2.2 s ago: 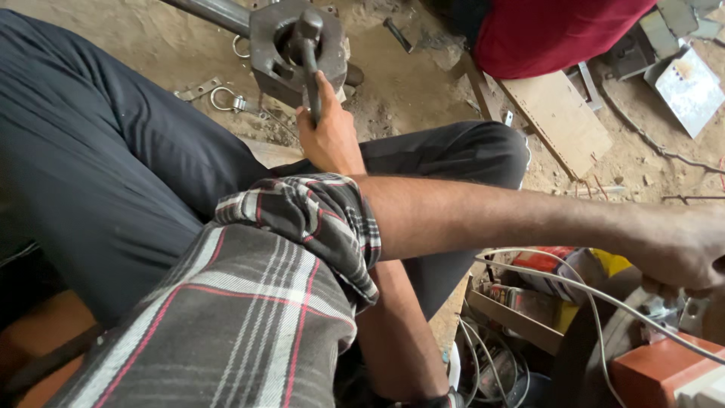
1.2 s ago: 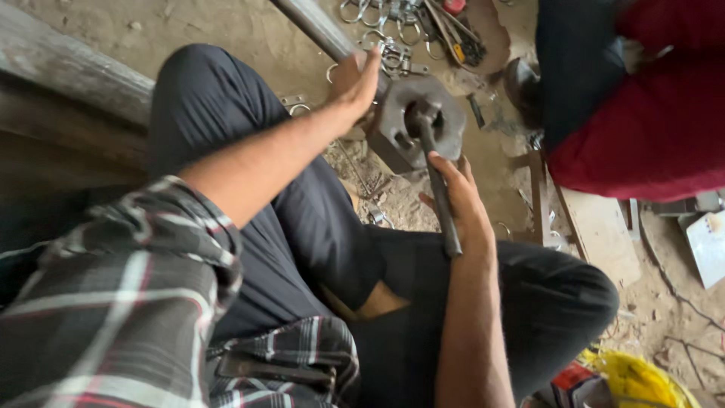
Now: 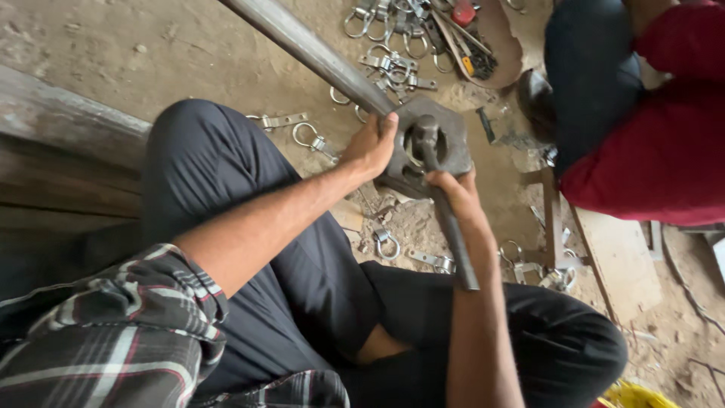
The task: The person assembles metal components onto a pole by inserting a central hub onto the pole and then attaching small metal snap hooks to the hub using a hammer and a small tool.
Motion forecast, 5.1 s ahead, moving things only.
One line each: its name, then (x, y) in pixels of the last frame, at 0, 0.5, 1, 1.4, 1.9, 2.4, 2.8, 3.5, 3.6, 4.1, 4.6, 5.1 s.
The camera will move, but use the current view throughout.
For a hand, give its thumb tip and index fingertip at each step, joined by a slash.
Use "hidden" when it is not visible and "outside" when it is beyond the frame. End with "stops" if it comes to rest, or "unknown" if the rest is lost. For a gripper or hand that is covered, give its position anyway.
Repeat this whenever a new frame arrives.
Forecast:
ball-peen hammer with metal handle: (443, 198) (431, 203) (422, 208) (426, 208) (428, 202) (419, 206) (414, 201) (435, 206) stops
shiny metal strap with ring: (437, 263) (437, 263) (437, 263) (437, 263) (452, 264) (509, 253) (569, 215) (394, 255) (405, 228) (445, 219) (463, 224) (398, 271)
left hand: (393, 116)/(386, 120) (431, 151)/(438, 117) (410, 150)/(441, 122) (415, 155)/(448, 125) (416, 152)/(451, 123) (399, 156)/(434, 127) (396, 151)/(418, 121) (405, 144)/(409, 109) stops
right hand: (432, 174)/(451, 152) (489, 165)/(490, 149) (587, 229)/(577, 219) (465, 264)/(478, 255) (450, 275)/(452, 268) (516, 255)/(511, 257) (575, 211)/(565, 226) (433, 248)/(425, 246) (451, 223)/(440, 226) (442, 244)/(446, 247) (479, 213)/(473, 216) (413, 253)/(411, 259)

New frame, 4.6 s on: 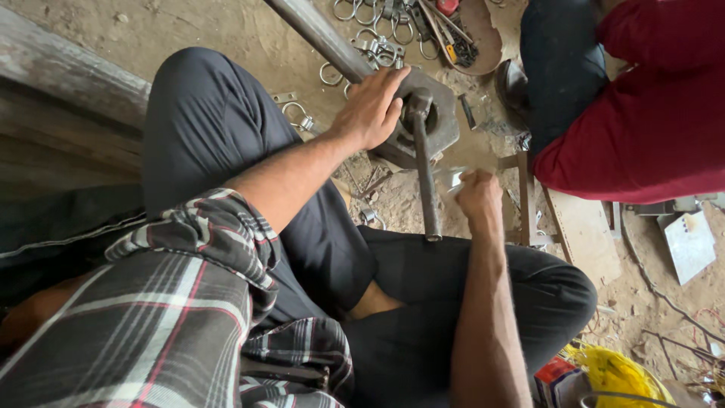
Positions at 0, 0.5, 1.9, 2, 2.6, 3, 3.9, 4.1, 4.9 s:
ball-peen hammer with metal handle: (424, 162) (424, 161) (421, 165) (421, 162) (422, 164) (420, 162) (420, 157) (424, 145) (430, 134)
shiny metal strap with ring: (452, 181) (393, 220) (393, 202) (397, 201) (387, 206) (390, 177) (402, 80) (375, 87) (381, 92)
left hand: (398, 103)/(403, 67) (399, 102)/(404, 65) (398, 102)/(404, 65) (396, 103)/(402, 66) (397, 104)/(403, 67) (396, 104)/(402, 66) (402, 73)/(405, 67) (378, 62)/(382, 71) (355, 105)/(372, 91)
right hand: (466, 174)/(460, 178) (405, 208)/(402, 215) (408, 206)/(407, 203) (414, 203)/(410, 202) (409, 204)/(405, 204) (493, 160)/(477, 166) (392, 168)/(435, 120) (410, 173)/(434, 141) (424, 153)/(445, 118)

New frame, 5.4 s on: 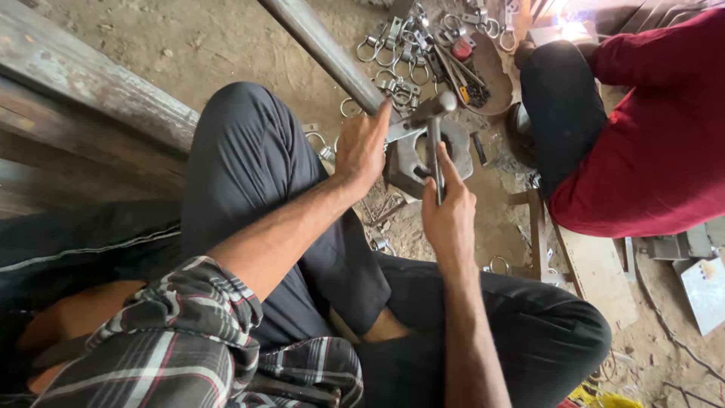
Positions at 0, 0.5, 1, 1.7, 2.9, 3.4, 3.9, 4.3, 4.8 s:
ball-peen hammer with metal handle: (435, 151) (437, 151) (491, 122) (435, 144) (455, 130) (430, 144) (447, 146) (462, 136) (461, 141)
left hand: (371, 130)/(383, 99) (366, 136)/(368, 119) (364, 144)/(364, 128) (359, 146)/(360, 122) (370, 140)/(367, 117) (368, 140)/(363, 119) (376, 146)/(370, 109) (379, 139)/(370, 116) (374, 137)/(373, 128)
right hand: (432, 180)/(445, 141) (429, 181)/(444, 143) (464, 164)/(497, 129) (431, 173)/(446, 137) (444, 168)/(471, 130) (417, 179)/(429, 135) (438, 171)/(457, 140) (447, 170)/(471, 137) (447, 173)/(471, 139)

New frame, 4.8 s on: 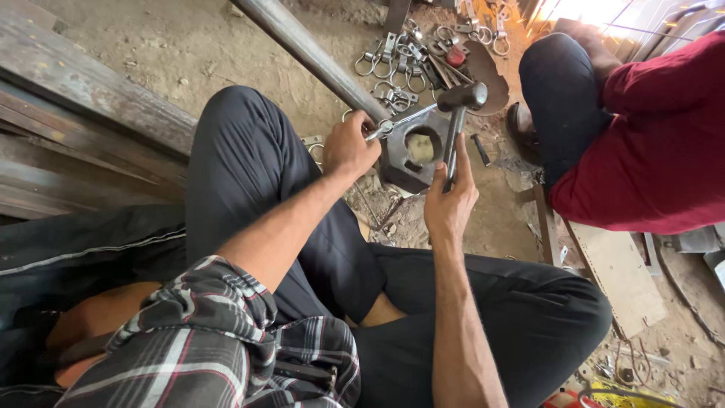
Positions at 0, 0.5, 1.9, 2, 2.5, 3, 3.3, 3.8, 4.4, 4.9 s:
ball-peen hammer with metal handle: (454, 134) (449, 134) (431, 129) (444, 112) (415, 131) (446, 132) (466, 143) (466, 147) (492, 164) (482, 191)
shiny metal strap with ring: (391, 125) (387, 119) (386, 127) (388, 127) (383, 131) (404, 137) (421, 146) (425, 147) stops
left hand: (372, 138)/(371, 130) (370, 121)/(358, 118) (374, 150)/(364, 118) (373, 149)/(365, 119) (370, 147)/(364, 117) (384, 151)/(389, 123) (389, 167)/(400, 131) (412, 160)/(410, 125) (408, 166)/(405, 130) (405, 149)/(394, 117)
right hand: (443, 166)/(463, 132) (439, 165)/(456, 134) (428, 164)/(441, 127) (437, 154)/(454, 115) (412, 170)/(420, 131) (438, 167)/(456, 132) (454, 176)/(475, 145) (455, 178)/(479, 149) (477, 194)/(501, 166) (466, 189)/(464, 191)

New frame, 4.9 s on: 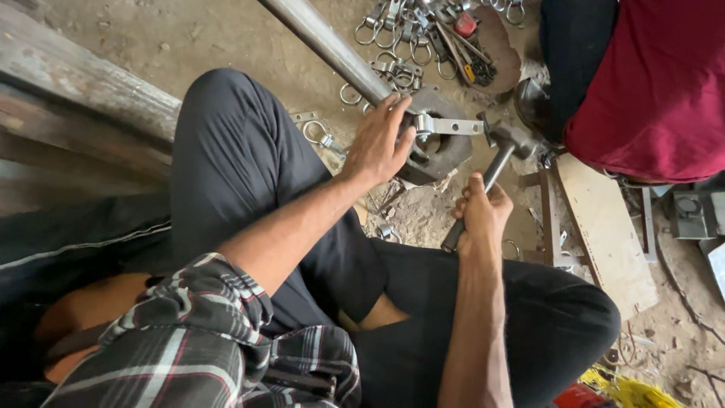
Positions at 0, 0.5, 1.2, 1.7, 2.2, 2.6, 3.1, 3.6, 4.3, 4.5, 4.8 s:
ball-peen hammer with metal handle: (492, 176) (475, 183) (504, 202) outside outside outside hidden hidden hidden hidden hidden
left hand: (414, 128)/(404, 93) (400, 112)/(398, 111) (405, 119)/(393, 109) (410, 139)/(398, 129) (416, 184)/(395, 152) (388, 236)/(386, 220) (410, 270)/(412, 248) (413, 274)/(410, 267) (422, 286)/(421, 283) (413, 315)/(414, 312) (423, 399)/(425, 395)
right hand: (476, 172)/(473, 175) (477, 176)/(466, 172) (500, 199)/(491, 192) outside outside outside outside outside (472, 389)/(490, 380) outside/(484, 392) (460, 403)/(477, 397)

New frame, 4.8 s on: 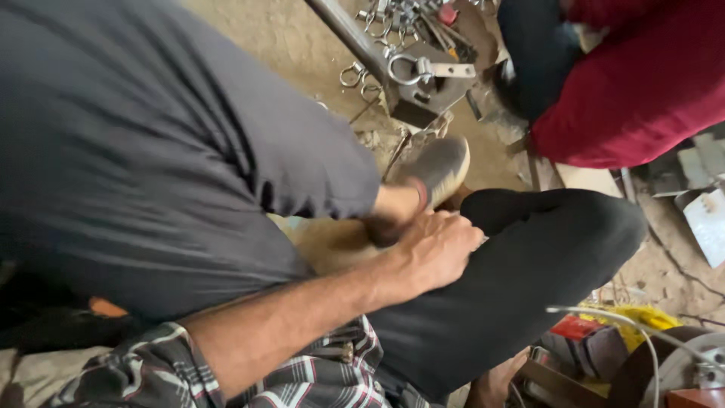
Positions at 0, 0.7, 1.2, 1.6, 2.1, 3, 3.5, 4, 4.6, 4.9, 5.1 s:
shiny metal strap with ring: (431, 70) (431, 70) (431, 70) (431, 70) (431, 70) (427, 101) (440, 100) stops
short dark metal chisel rod: (332, 354) (341, 315) (347, 290) (389, 240) (373, 228) hidden hidden hidden hidden hidden hidden
round tan abrasive disc: hidden hidden (494, 336) (488, 296) (467, 179) (453, 154) (437, 139) (449, 131) (472, 133) stops
small pale green square block: hidden hidden hidden hidden hidden (468, 159) (447, 130) (450, 124) (429, 103) (428, 100) (427, 95)
left hand: (463, 246)/(465, 246) (409, 256)/(398, 253) (348, 295)/(330, 280) (394, 239)/(375, 234) (369, 232)/(368, 225) (430, 106)/(431, 89) (448, 144)/(447, 102) (447, 113)/(450, 121) (425, 93)/(424, 93) (434, 114)/(436, 88) (429, 109)/(433, 88)
right hand: (489, 318)/(504, 313) (457, 327)/(483, 320) (492, 338)/(506, 335) (487, 295)/(505, 294) (467, 177)/(479, 171) (463, 153)/(474, 145) (444, 130)/(458, 115) (454, 126)/(471, 108) (477, 134)/(505, 120) stops

